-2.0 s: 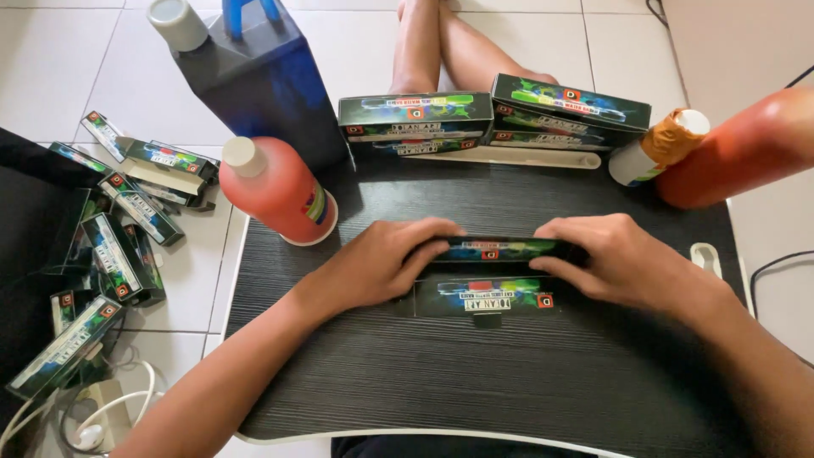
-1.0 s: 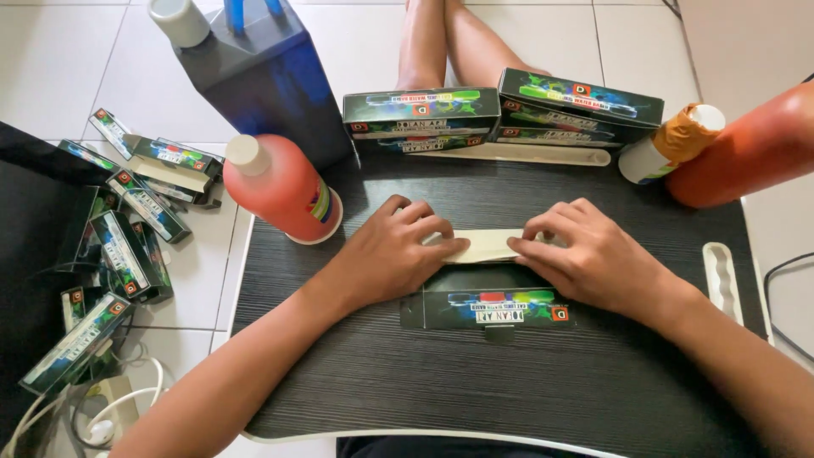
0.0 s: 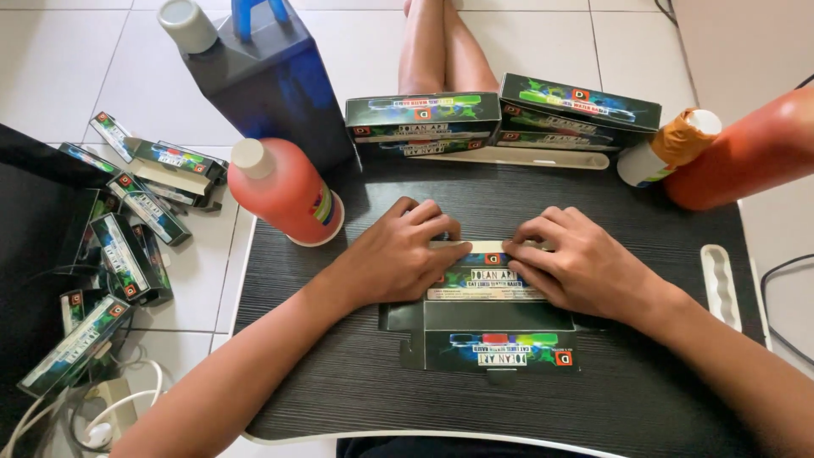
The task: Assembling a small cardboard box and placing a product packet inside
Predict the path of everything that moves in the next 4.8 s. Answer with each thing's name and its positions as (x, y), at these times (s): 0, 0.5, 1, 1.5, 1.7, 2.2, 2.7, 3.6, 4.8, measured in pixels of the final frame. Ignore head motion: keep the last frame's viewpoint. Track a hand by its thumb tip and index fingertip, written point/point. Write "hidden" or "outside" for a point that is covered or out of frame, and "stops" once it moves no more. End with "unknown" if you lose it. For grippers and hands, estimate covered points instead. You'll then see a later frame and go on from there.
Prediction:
flat printed cardboard box blank: (493, 305) (496, 304) (501, 305) (501, 304) (498, 306) (494, 302) (496, 314) (498, 314) (497, 275)
left hand: (454, 258)/(462, 251) (437, 262)/(443, 250) (456, 271)/(437, 253) (455, 265)/(445, 251) (462, 253)/(449, 234) (458, 251)/(468, 241) (453, 286)/(466, 283) (450, 284)/(455, 277) (450, 255)/(482, 231)
right hand: (514, 260)/(508, 253) (536, 264)/(521, 259) (540, 258)/(554, 256) (536, 254)/(526, 234) (531, 256)/(528, 240) (540, 262)/(532, 250) (535, 302)/(538, 299) (550, 292)/(546, 294) (562, 277)/(527, 237)

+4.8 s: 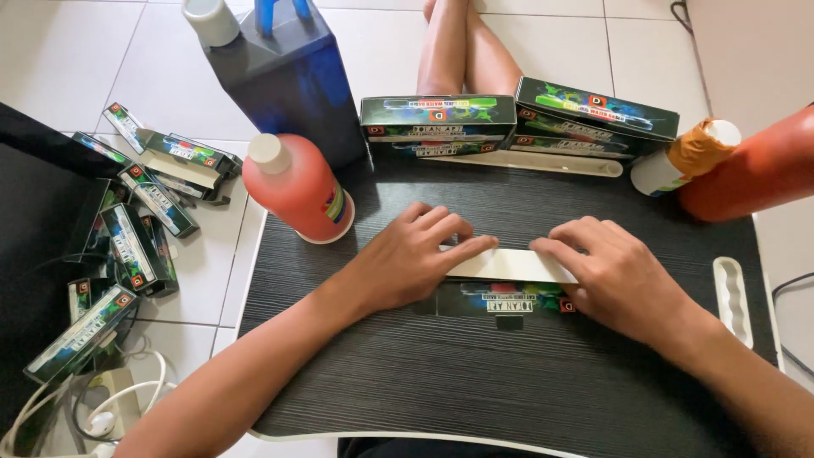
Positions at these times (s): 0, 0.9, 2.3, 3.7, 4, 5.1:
flat printed cardboard box blank: (506, 280) (510, 303) (506, 275) (507, 251) stops
left hand: (461, 258)/(494, 236) (469, 307)/(485, 276) (486, 338)/(498, 310) (477, 290)/(493, 259) (477, 289)/(491, 259) (436, 295)/(436, 268)
right hand: (572, 284)/(537, 243) (554, 302)/(547, 295) (520, 363)/(503, 297) (519, 298)/(506, 271) (528, 297)/(513, 269) (563, 311)/(554, 273)

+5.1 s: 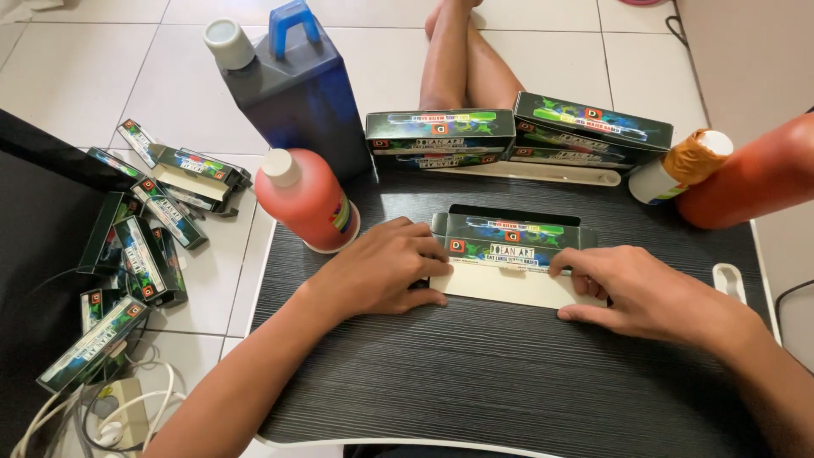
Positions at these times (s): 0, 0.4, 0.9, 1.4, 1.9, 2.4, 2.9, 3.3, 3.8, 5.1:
left hand: (440, 301)/(440, 275) (414, 299)/(447, 274) (403, 299)/(453, 278) (404, 283)/(451, 278) (439, 285)/(459, 263) (442, 280)/(448, 272) (444, 279)/(451, 268) (450, 275)/(451, 266) (447, 283)/(457, 263) (454, 296)/(462, 262)
right hand: (567, 316)/(557, 279) (566, 317)/(560, 275) (574, 316)/(571, 268) (574, 316)/(575, 272) (578, 304)/(583, 260) (606, 283)/(580, 264) (599, 283)/(578, 265) (595, 283)/(571, 261) (595, 289)/(574, 266) (594, 296)/(576, 274)

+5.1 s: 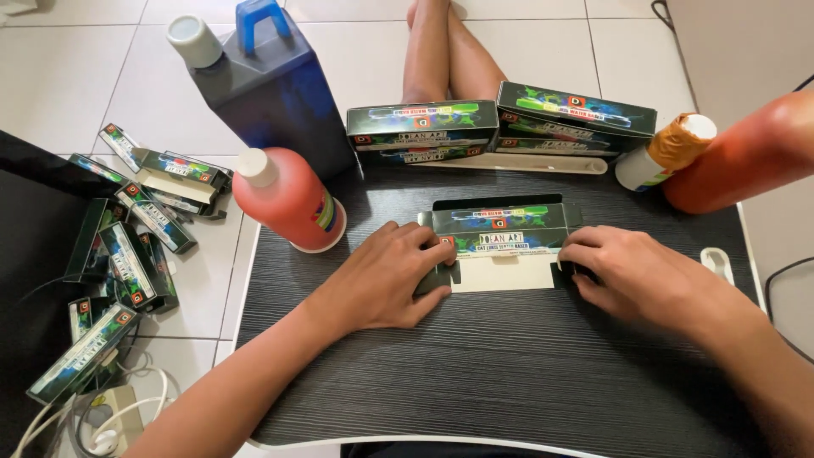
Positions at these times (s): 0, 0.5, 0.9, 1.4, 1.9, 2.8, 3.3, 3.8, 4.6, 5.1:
flat printed cardboard box blank: (502, 247) (503, 246) (502, 248) (503, 251) (506, 254) (506, 252) (505, 253) (505, 261) stops
left hand: (441, 290)/(449, 256) (438, 302)/(455, 266) (438, 288)/(427, 281) (427, 303)/(452, 281) (409, 305)/(446, 303) (412, 306)/(434, 300) (435, 293)/(438, 273) (436, 306)/(434, 305) (439, 306)/(437, 307) (437, 324)/(438, 301)
right hand: (583, 285)/(564, 263) (568, 286)/(550, 255) (590, 287)/(562, 248) (600, 297)/(595, 288) (611, 306)/(579, 295) (609, 294)/(584, 292) (612, 291)/(586, 279) (610, 302)/(578, 289) (581, 309)/(577, 299) (585, 324)/(564, 292)

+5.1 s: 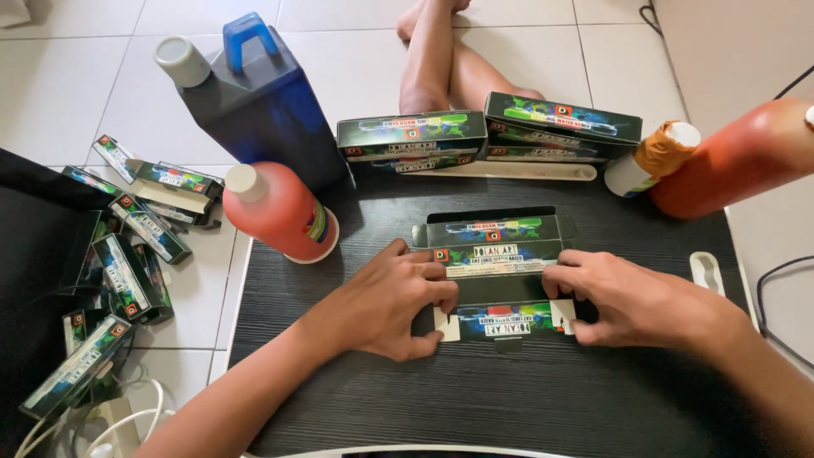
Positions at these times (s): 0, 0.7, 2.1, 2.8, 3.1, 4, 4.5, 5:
flat printed cardboard box blank: (499, 275) (498, 276) (495, 276) (499, 277) (501, 280) (506, 287) (505, 297) (504, 301)
left hand: (433, 334)/(433, 311) (434, 312)/(438, 316) (430, 323)/(436, 316) (435, 343)/(415, 329) (426, 346)/(436, 311) (459, 320)/(468, 264) (465, 325)/(483, 242) (465, 318)/(485, 268)
right hand: (579, 331)/(558, 299) (577, 320)/(558, 304) (578, 323)/(562, 307) (572, 335)/(577, 330) (589, 329)/(573, 325) (541, 301)/(528, 209) (546, 292)/(529, 241) (522, 304)/(512, 266)

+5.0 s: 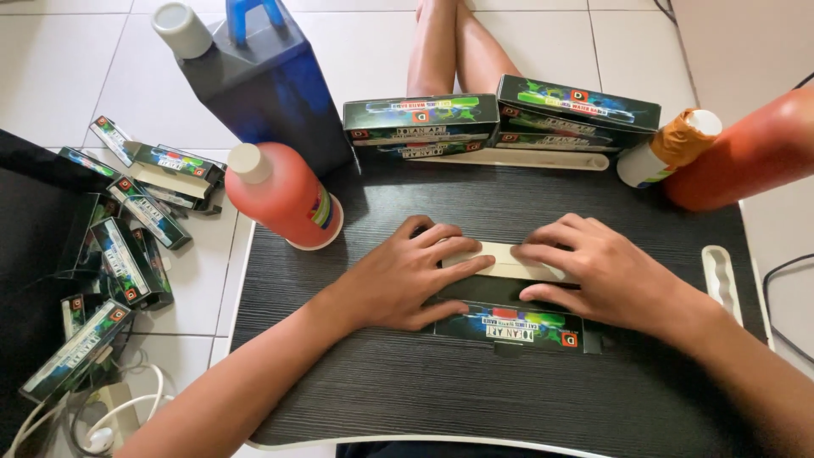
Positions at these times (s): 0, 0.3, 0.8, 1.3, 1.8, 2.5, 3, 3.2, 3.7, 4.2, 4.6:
left hand: (468, 308)/(490, 258) (459, 306)/(479, 262) (455, 279)/(461, 253) (448, 271)/(440, 258) (444, 268)/(458, 246) (431, 252)/(452, 244) (434, 257)/(453, 255) (436, 257)/(455, 254) (439, 253)/(456, 244) (439, 260)/(462, 244) (445, 254)/(454, 250)
right hand: (526, 295)/(517, 256) (504, 296)/(491, 247) (555, 270)/(551, 274) (576, 265)/(588, 278) (555, 291)/(538, 260) (609, 280)/(577, 276) (606, 311)/(577, 278) (613, 291)/(577, 268) (615, 282)/(575, 262) (600, 278)/(572, 254) (597, 275)/(571, 257)

